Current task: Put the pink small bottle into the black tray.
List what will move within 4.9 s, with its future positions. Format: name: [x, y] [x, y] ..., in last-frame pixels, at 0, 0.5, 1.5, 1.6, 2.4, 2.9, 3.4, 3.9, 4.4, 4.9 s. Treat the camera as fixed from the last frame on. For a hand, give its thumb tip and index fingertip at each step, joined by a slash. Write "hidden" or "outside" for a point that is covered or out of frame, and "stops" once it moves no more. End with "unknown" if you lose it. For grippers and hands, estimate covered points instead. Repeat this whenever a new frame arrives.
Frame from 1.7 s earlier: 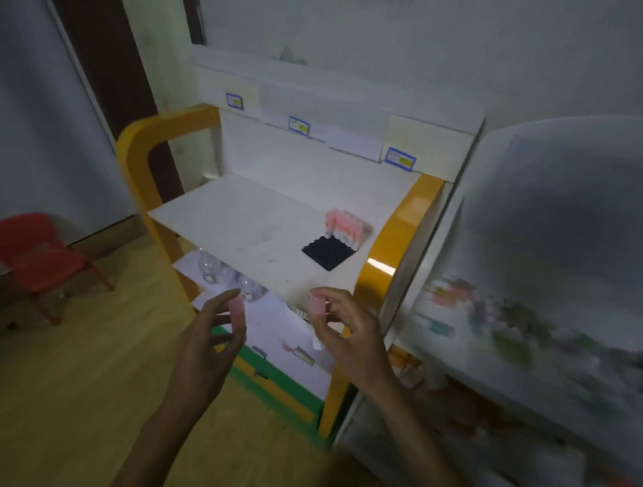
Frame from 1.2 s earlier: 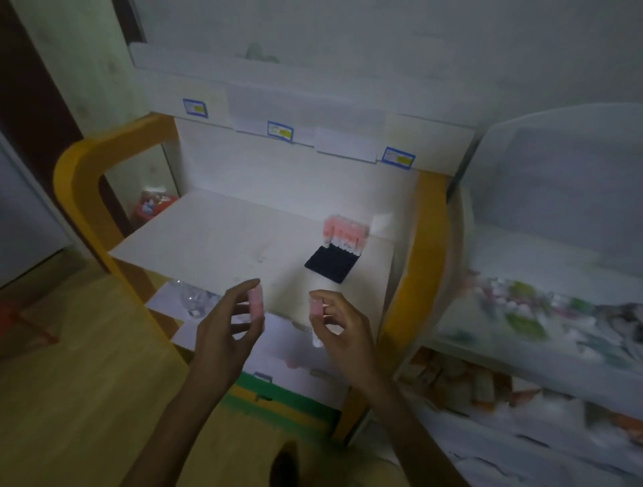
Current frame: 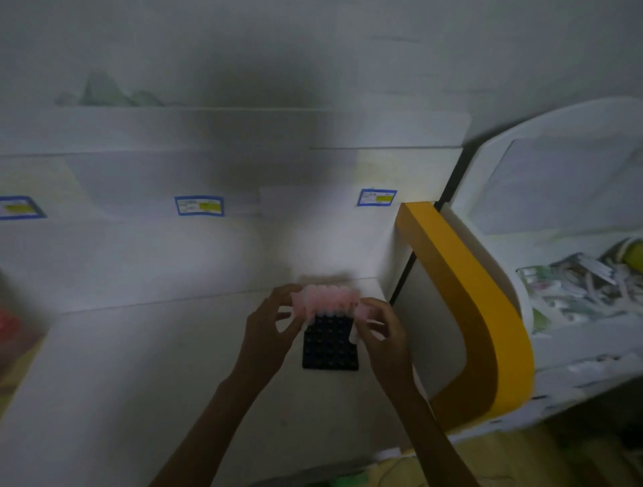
small pink bottle: [299, 306] [315, 302] [310, 304] [309, 305] [311, 314] stops
small pink bottle: [359, 321] [361, 316] [359, 308] [357, 309] [325, 308] [322, 309] stops
left hand: [302, 315]/[301, 290] [326, 300]/[327, 283] [321, 306]/[320, 300] [321, 307]/[320, 298] [302, 354]/[293, 310] [305, 355]/[294, 313] [313, 372]/[300, 325] [351, 432]/[345, 380] outside/[501, 451] [611, 436]/[592, 410]
right hand: [356, 318]/[359, 306] [361, 313]/[362, 299] [358, 301]/[357, 291] [356, 302]/[356, 291] [331, 309]/[329, 298] [330, 316]/[332, 299] [340, 338]/[343, 296] [382, 424]/[389, 376] outside/[534, 460] [629, 436]/[629, 403]

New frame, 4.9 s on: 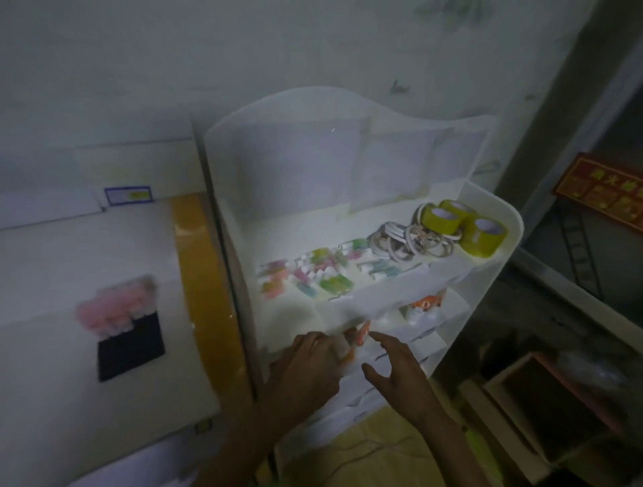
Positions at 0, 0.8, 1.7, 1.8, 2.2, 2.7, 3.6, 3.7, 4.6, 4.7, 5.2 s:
small pink bottle: [273, 291] hidden [293, 259] [295, 264] [296, 277] [296, 289] [303, 281] [304, 281] [128, 441] [75, 465] outside
small pink bottle: [272, 285] hidden hidden hidden hidden [284, 279] [329, 243] [333, 244] [228, 395] [170, 432] [71, 398]
left hand: [340, 364]/[336, 347] [299, 290]/[286, 272] [293, 263]/[285, 260] [297, 267]/[287, 264] [300, 283]/[290, 277] [297, 301]/[291, 288] [305, 291]/[302, 267] [305, 293]/[304, 264] [147, 445]/[105, 419] [103, 465]/[60, 439] [20, 431]/outside
right hand: [362, 361]/[367, 334] [330, 277]/[324, 264] [325, 269]/[312, 263] [319, 272]/[305, 265] [292, 294]/[283, 294] [289, 293]/[288, 293] [324, 253]/[320, 240] [324, 254]/[321, 239] [209, 412]/[186, 399] [160, 441]/[139, 431] [85, 389]/[92, 370]

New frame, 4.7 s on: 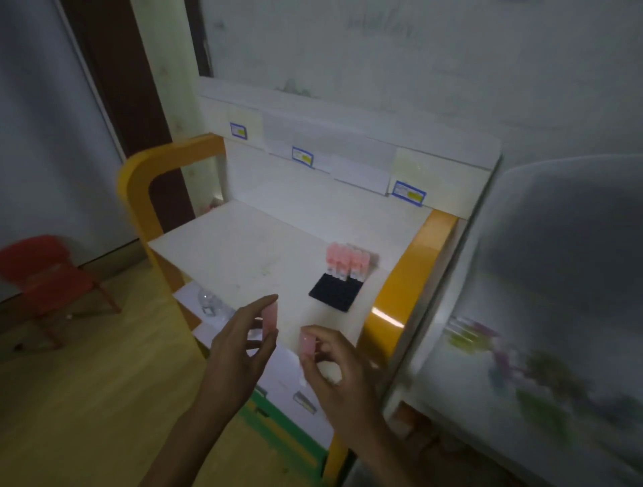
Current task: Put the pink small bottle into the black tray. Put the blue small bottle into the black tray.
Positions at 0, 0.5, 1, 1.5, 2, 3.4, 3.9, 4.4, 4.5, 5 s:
small pink bottle: [269, 319] [268, 276] [330, 247] [352, 265] [353, 260] [342, 264] [342, 264] [342, 264] [342, 264] hidden
small pink bottle: [307, 350] [305, 296] [345, 275] [354, 273] [355, 270] [358, 268] [349, 267] [349, 267] [349, 267] hidden
left hand: [276, 333]/[275, 300] [270, 283]/[275, 261] [336, 246]/[341, 234] [348, 267]/[349, 264] [352, 265]/[360, 257] [312, 264]/[322, 238] [301, 274]/[312, 242] [272, 304]/[294, 280] [273, 318]/[298, 293] [345, 467]/[389, 441]
right hand: [301, 352]/[299, 334] [301, 289]/[311, 283] [346, 268]/[354, 264] [359, 268]/[367, 264] [359, 267]/[364, 260] [355, 269]/[361, 264] [345, 280]/[364, 255] [293, 314]/[327, 304] [292, 329]/[326, 315] outside

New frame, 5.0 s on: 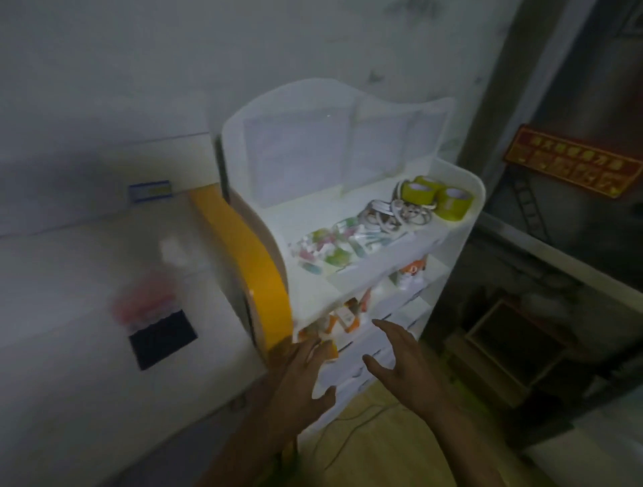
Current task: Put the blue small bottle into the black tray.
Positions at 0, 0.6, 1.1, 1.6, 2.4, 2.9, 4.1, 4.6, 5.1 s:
small blue bottle: hidden [397, 234] hidden hidden [388, 223] [397, 207] [384, 222] stops
small blue bottle: hidden [355, 250] [355, 250] [355, 250] [355, 250] [356, 245] [359, 243] [352, 235] [348, 242]
left hand: [338, 388]/[332, 346] [398, 285]/[376, 274] [363, 251]/[344, 238] [373, 243]/[352, 237] [378, 247]/[357, 239] [368, 249]/[360, 243] [369, 245]/[355, 224] [364, 234]/[348, 221] [357, 247]/[347, 225]
right hand: [362, 356]/[371, 318] [413, 290]/[411, 267] [381, 247]/[373, 233] [382, 250]/[374, 234] [382, 238]/[375, 233] [387, 224]/[388, 212] [374, 237]/[374, 229] stops

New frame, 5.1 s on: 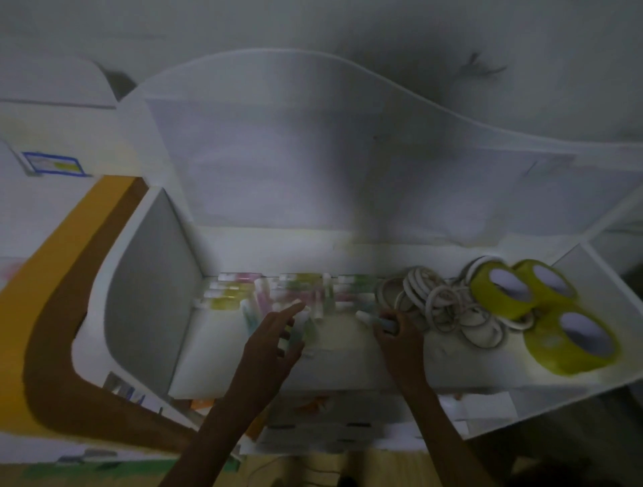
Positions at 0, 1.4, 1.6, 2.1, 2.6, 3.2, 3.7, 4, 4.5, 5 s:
small blue bottle: [377, 321] [378, 339] [376, 338] [387, 339] [273, 342] outside outside outside outside outside
small blue bottle: [298, 326] [298, 337] [301, 338] [315, 339] [177, 379] outside outside outside outside outside
left hand: [305, 342]/[302, 304] [304, 354]/[303, 315] [308, 356]/[306, 316] [323, 353]/[315, 315] [187, 392]/[154, 354] outside outside outside outside outside
right hand: [374, 325]/[380, 317] [378, 346]/[384, 335] [377, 347]/[381, 333] [380, 349]/[385, 334] [269, 347]/[274, 325] outside outside outside [4, 301]/[3, 281] [20, 297]/[39, 275]

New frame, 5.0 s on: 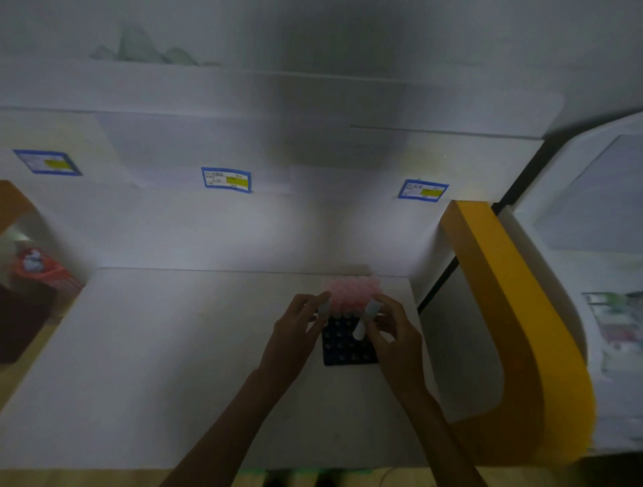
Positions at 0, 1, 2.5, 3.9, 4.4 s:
small blue bottle: [367, 319] [354, 317] [340, 324] hidden hidden
small blue bottle: [323, 310] [328, 323] [327, 324] hidden hidden
left hand: [324, 316]/[327, 293] [328, 328]/[325, 294] [355, 422]/[354, 367] outside outside
right hand: [365, 320]/[373, 297] [350, 320]/[356, 300] [383, 412]/[399, 368] outside outside

